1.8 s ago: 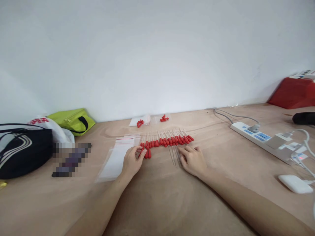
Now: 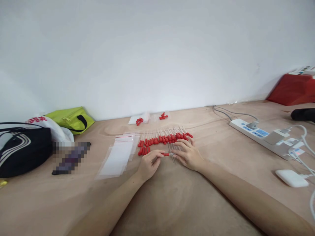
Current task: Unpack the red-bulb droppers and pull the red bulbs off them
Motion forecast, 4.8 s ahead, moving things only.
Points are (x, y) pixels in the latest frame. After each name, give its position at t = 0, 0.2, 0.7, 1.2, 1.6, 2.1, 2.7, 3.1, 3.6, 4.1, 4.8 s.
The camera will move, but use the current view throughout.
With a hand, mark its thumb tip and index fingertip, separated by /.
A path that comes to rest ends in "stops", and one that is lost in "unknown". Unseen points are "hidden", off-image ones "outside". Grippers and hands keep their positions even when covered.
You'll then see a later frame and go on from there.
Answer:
red rubber bulb: (165, 155) (164, 154) (166, 158) (166, 159) (155, 152) (141, 148) hidden hidden hidden hidden hidden
glass dropper tube: (173, 155) (172, 154) (172, 157) (172, 159) (180, 146) (181, 152) (180, 154) (180, 154) hidden hidden hidden
red rubber bulb: hidden hidden hidden hidden hidden hidden hidden (139, 143) (164, 155) (166, 157) (166, 160)
left hand: (158, 157)/(163, 158) (164, 159)/(166, 148) (164, 159)/(168, 159) (163, 159)/(168, 160) (153, 153)/(156, 150) (142, 148)/(140, 145) (137, 141)/(135, 144) (139, 138)/(136, 143) (164, 156)/(161, 158) (168, 159)/(168, 153) (165, 160)/(165, 162)
right hand: (174, 156)/(171, 152) (174, 154)/(172, 153) (175, 157)/(173, 158) (175, 158)/(174, 158) (185, 148)/(183, 148) (188, 150)/(183, 148) (184, 148)/(181, 148) (185, 146)/(184, 150) (177, 154)/(174, 146) (174, 156)/(173, 155) (176, 158)/(175, 158)

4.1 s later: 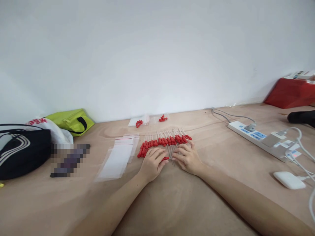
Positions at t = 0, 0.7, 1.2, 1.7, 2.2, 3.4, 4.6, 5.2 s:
red rubber bulb: (166, 159) (166, 162) (143, 146) (137, 152) hidden hidden hidden hidden
glass dropper tube: (172, 158) (172, 161) (179, 146) (179, 152) hidden hidden hidden hidden
red rubber bulb: hidden hidden hidden hidden hidden (167, 152) (168, 160) (132, 145)
glass dropper tube: hidden hidden hidden hidden hidden (174, 149) (174, 160) (177, 146)
left hand: (167, 161)/(168, 155) (164, 161)/(165, 164) (141, 149)/(144, 144) (138, 149)/(139, 151) (153, 149)/(153, 150) (164, 156)/(166, 154) (167, 161)/(169, 163) (132, 145)/(131, 140)
right hand: (173, 158)/(172, 157) (175, 160)/(174, 160) (183, 148)/(181, 147) (182, 150)/(178, 149) (175, 158)/(175, 151) (178, 153)/(175, 145) (178, 161)/(176, 161) (182, 149)/(178, 148)

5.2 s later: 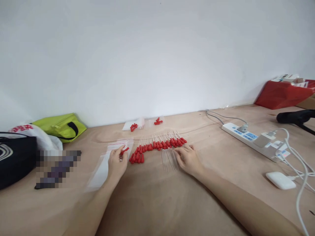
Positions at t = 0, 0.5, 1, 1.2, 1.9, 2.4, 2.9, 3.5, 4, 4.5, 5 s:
red rubber bulb: (125, 151) (125, 155) (129, 158) stops
glass dropper tube: (172, 151) (172, 157) hidden hidden hidden hidden hidden hidden hidden hidden hidden
red rubber bulb: hidden hidden hidden (171, 142) (157, 160) (161, 162) (161, 165) (151, 167) (147, 159) (150, 161) (168, 162)
glass dropper tube: hidden hidden hidden hidden (167, 156) (169, 160) (169, 164) (172, 163) (172, 153) (169, 160) hidden
left hand: (125, 151)/(125, 146) (129, 152)/(128, 153) (165, 149)/(165, 145) (174, 145)/(174, 141) (154, 162)/(156, 161) (157, 164)/(160, 160) (162, 166)/(163, 166) (153, 165)/(154, 167) (146, 161)/(150, 155) (149, 163)/(151, 161) (167, 165)/(169, 163)
right hand: (177, 153)/(173, 152) (168, 162)/(170, 157) (180, 150)/(179, 149) (182, 149)/(181, 148) (174, 158)/(171, 146) (172, 160)/(169, 158) (172, 163)/(169, 164) (176, 161)/(174, 162) (175, 154)/(172, 153) (163, 169)/(165, 158) (169, 164)/(166, 160)

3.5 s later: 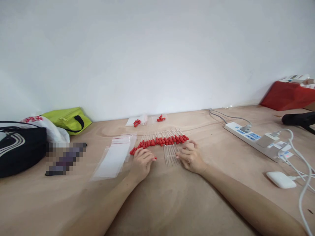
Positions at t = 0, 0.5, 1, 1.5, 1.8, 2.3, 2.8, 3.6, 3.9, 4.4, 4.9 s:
red rubber bulb: (155, 159) (151, 152) (153, 154) (171, 156) (184, 145) stops
glass dropper tube: (174, 157) (174, 148) (171, 155) hidden hidden hidden hidden hidden hidden hidden hidden
red rubber bulb: hidden hidden hidden hidden hidden hidden (174, 136) (163, 156) (163, 157) (164, 160) (164, 161)
left hand: (155, 158)/(157, 161) (149, 155)/(153, 149) (152, 157)/(153, 155) (169, 159)/(171, 157) (165, 156)/(166, 155) (174, 140)/(171, 141) (178, 135)/(175, 138) (160, 157)/(158, 158) (162, 159)/(162, 155) (163, 159)/(164, 161) (162, 160)/(164, 162)
right hand: (178, 156)/(176, 157) (177, 149)/(174, 148) (165, 163)/(167, 153) (171, 158)/(168, 155) (185, 146)/(184, 145) (189, 141)/(189, 144) (189, 141)/(189, 144) (173, 157)/(169, 153) (172, 157)/(169, 156) (173, 159)/(172, 160) (174, 160)/(173, 161)

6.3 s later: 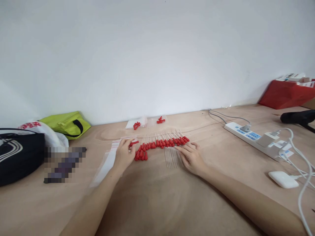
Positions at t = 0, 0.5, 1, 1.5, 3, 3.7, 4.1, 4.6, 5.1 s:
red rubber bulb: (134, 143) (133, 147) (133, 151) hidden hidden hidden hidden hidden hidden
glass dropper tube: (173, 149) (164, 152) (164, 158) hidden hidden hidden hidden hidden hidden
red rubber bulb: hidden hidden hidden (152, 145) (161, 166) (154, 164) (130, 147) (132, 149) (131, 151)
glass dropper tube: hidden hidden hidden hidden (168, 166) (172, 163) (170, 151) (162, 154) (160, 158)
left hand: (134, 145)/(136, 139) (135, 148)/(132, 148) (136, 148)/(134, 150) (155, 146)/(153, 145) (162, 166)/(162, 165) (153, 164)/(154, 166) (130, 149)/(129, 143) (135, 150)/(132, 149) (131, 147)/(129, 149)
right hand: (181, 153)/(175, 149) (165, 155)/(166, 157) (157, 170)/(163, 161) (176, 154)/(178, 157) (170, 166)/(170, 166) (176, 163)/(176, 164) (174, 155)/(169, 153) (162, 159)/(161, 158) (163, 157)/(167, 156)

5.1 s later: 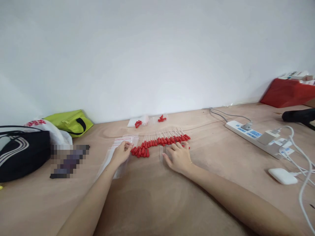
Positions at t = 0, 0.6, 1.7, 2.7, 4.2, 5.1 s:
red rubber bulb: hidden (145, 143) (158, 159) (162, 161) (134, 150) hidden
glass dropper tube: hidden hidden (167, 158) (169, 161) (154, 155) (153, 158)
left hand: (133, 145)/(131, 146) (146, 144)/(141, 146) (159, 160)/(158, 160) (162, 162)/(163, 162) (140, 147)/(136, 148) (144, 140)/(141, 144)
right hand: (164, 154)/(168, 153) (186, 147)/(185, 149) (180, 155)/(179, 147) (172, 160)/(172, 162) (156, 157)/(156, 157) (180, 150)/(178, 147)

